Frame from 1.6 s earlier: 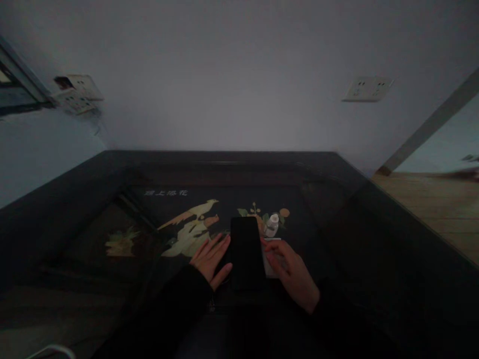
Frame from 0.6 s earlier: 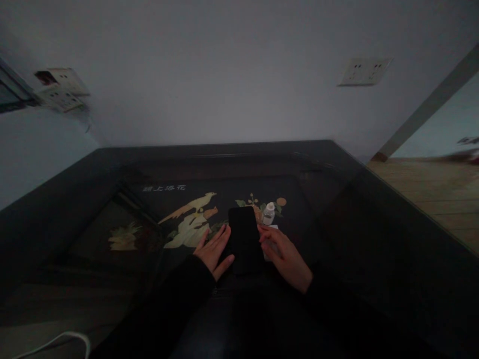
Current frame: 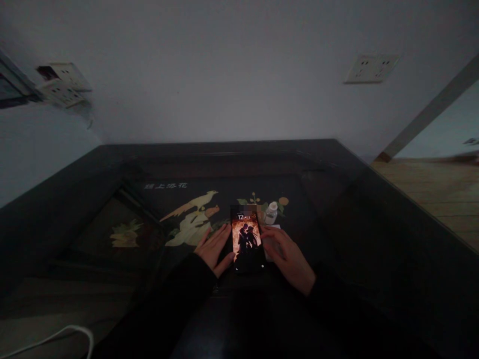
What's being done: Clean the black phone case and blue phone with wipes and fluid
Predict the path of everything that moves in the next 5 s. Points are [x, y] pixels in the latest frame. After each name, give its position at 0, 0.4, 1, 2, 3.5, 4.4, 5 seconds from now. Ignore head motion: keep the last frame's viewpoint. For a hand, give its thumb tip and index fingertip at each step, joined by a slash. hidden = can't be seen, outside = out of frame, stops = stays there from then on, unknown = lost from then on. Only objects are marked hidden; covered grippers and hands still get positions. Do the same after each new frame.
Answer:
blue smartphone with black screen: [247, 237] [247, 237] [246, 238] [246, 236] [233, 254] [235, 252] [233, 256]
black phone case: [247, 239] [247, 239] [246, 240] [246, 238] [233, 253] [235, 252] [233, 256]
left hand: [232, 252]/[230, 227] [230, 250]/[230, 227] [232, 253]/[231, 228] [240, 246]/[230, 221] [208, 247]/[207, 234] [214, 246]/[211, 236] [212, 247]/[210, 237]
right hand: [267, 245]/[260, 238] [266, 245]/[260, 241] [266, 245]/[263, 247] [266, 254]/[256, 238] [274, 272]/[266, 244] [275, 270]/[268, 240] [275, 278]/[266, 244]

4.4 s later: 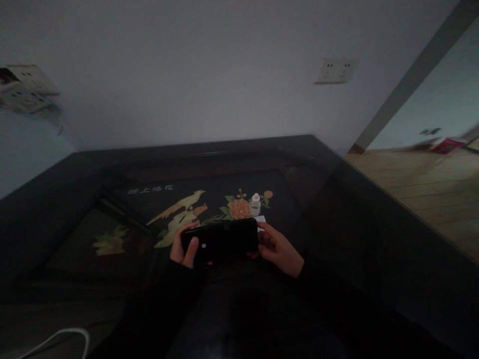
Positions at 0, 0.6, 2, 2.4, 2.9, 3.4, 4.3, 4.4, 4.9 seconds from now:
blue smartphone with black screen: [221, 240] [219, 244] [226, 250] stops
black phone case: [221, 240] [219, 244] [226, 250] stops
left hand: [199, 234]/[196, 226] [197, 234]/[195, 228] [203, 236]/[202, 225] [200, 236]/[200, 227] [201, 235]/[200, 227] [203, 234]/[203, 227] [211, 239]/[208, 237] [211, 240]/[208, 243] [208, 242]/[207, 244]
right hand: [257, 250]/[251, 226] [257, 257]/[248, 230] [263, 249]/[248, 239] [265, 249]/[249, 239] [263, 250]/[249, 236] [262, 247]/[251, 234] [267, 239]/[254, 228] [267, 238]/[254, 228] [267, 234]/[254, 229]

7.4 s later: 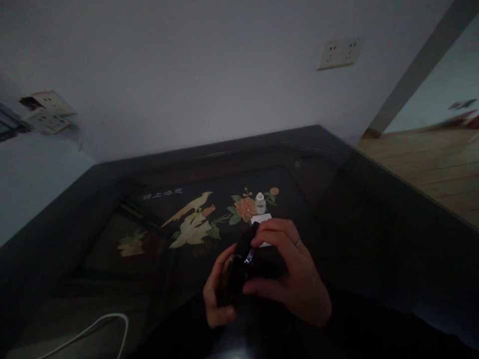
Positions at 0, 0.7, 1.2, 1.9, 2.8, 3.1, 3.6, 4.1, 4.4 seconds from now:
blue smartphone with black screen: [249, 261] [246, 252] [239, 251] [235, 225] [225, 234] [220, 230] [229, 228] [230, 229] [225, 209]
black phone case: [234, 267] [222, 260] [183, 281] [142, 285] [188, 242] [190, 239] [194, 242] [198, 242] [194, 242]
left hand: [231, 313]/[233, 251] [238, 288]/[219, 239] [215, 294]/[189, 248] [162, 259]/[195, 238] [187, 235]/[179, 218] [189, 233]/[180, 217] [194, 235]/[186, 219] [197, 236]/[185, 218] [222, 233]/[228, 221]
right hand: [241, 290]/[252, 246] [231, 292]/[247, 218] [220, 312]/[246, 217] [218, 277]/[244, 196] [217, 244]/[229, 213] [209, 238]/[222, 211] [215, 231]/[228, 202] [214, 231]/[230, 211] [257, 193]/[264, 193]

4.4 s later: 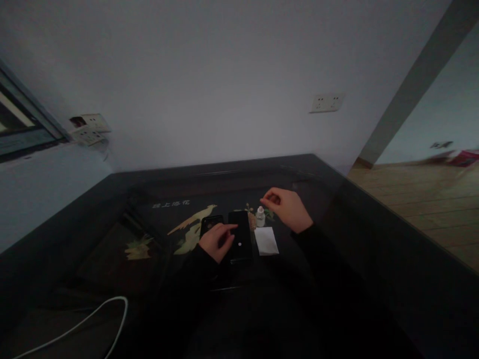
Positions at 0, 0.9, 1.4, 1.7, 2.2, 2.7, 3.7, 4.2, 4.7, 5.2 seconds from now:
small white bottle cap: [260, 210] [259, 207] [259, 208] [259, 207] [259, 207] [274, 195] [268, 198] [258, 207] stops
left hand: [230, 233]/[235, 225] [262, 219]/[258, 211] [262, 219]/[256, 211] [261, 219]/[257, 211] [261, 219]/[256, 211] [260, 218]/[258, 211] [259, 218]/[257, 210] [259, 218]/[255, 210] [259, 219]/[255, 208] [251, 217]/[252, 205]
right hand: [260, 201]/[265, 203] [258, 209]/[256, 208] [255, 209]/[256, 207] [257, 209]/[256, 207] [257, 207]/[257, 208] [270, 195]/[270, 195] [266, 198]/[265, 198] [255, 206]/[253, 205] [254, 200]/[266, 208] [265, 235]/[267, 229]

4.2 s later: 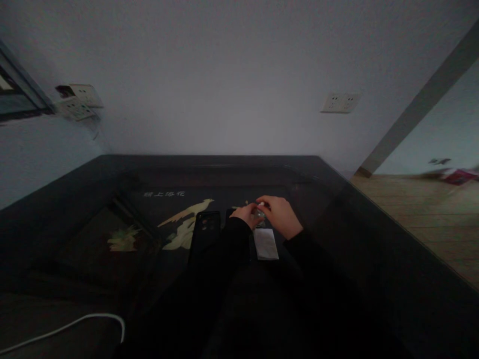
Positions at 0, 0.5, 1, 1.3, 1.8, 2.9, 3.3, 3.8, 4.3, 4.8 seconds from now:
black phone case: [205, 236] [205, 236] [205, 236] [205, 236] [205, 236] [205, 236] [208, 240] [208, 231] [249, 272] [252, 276]
white folded wipe: [266, 244] [266, 244] [266, 245] [265, 244] [265, 262] [272, 273] [271, 273] [280, 249] [268, 231] [249, 246]
left hand: [262, 219]/[258, 209] [262, 220]/[258, 207] [254, 217]/[255, 204] [221, 228]/[226, 219] [251, 256]/[253, 258] [224, 248]/[222, 240] [199, 237]/[192, 236] [200, 218]/[199, 216] [232, 252]/[251, 248] [234, 260]/[246, 248]
right hand: [260, 206]/[257, 204] [260, 199]/[271, 209] [267, 239]/[270, 233] [269, 242]/[270, 235] [266, 270]/[266, 264] [273, 276]/[263, 264] [270, 276]/[263, 267] [279, 250]/[275, 245] [264, 229]/[263, 228] [240, 247]/[239, 246]

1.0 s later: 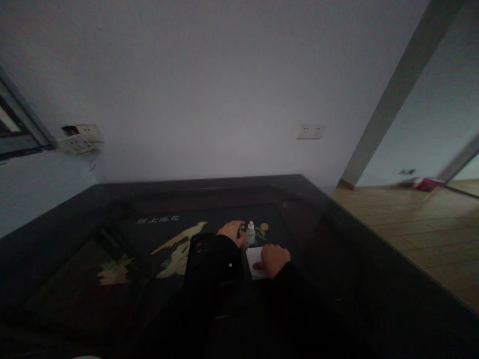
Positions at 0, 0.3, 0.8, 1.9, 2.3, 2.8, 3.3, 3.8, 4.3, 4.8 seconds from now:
black phone case: [198, 255] [198, 255] [198, 255] [198, 255] [202, 263] [203, 252] [240, 286] [242, 290] [239, 294] [240, 295]
white folded wipe: [257, 262] [256, 261] [255, 276] [261, 286] [260, 286] [267, 262] [255, 246] [239, 262] [241, 269] [240, 258]
left hand: [243, 235]/[244, 224] [214, 248]/[219, 239] [241, 270]/[243, 272] [218, 266]/[215, 260] [194, 260]/[187, 259] [195, 240]/[195, 238] [224, 267]/[241, 263] [226, 275]/[237, 264] [223, 277]/[238, 266] unknown
right hand: [257, 255]/[259, 249] [258, 258]/[260, 252] [254, 281]/[254, 276] [259, 284]/[252, 276] [257, 285]/[252, 279] [263, 260]/[261, 258] [249, 243]/[249, 243] [230, 261]/[230, 261] [235, 263]/[233, 263] [239, 260]/[235, 255]

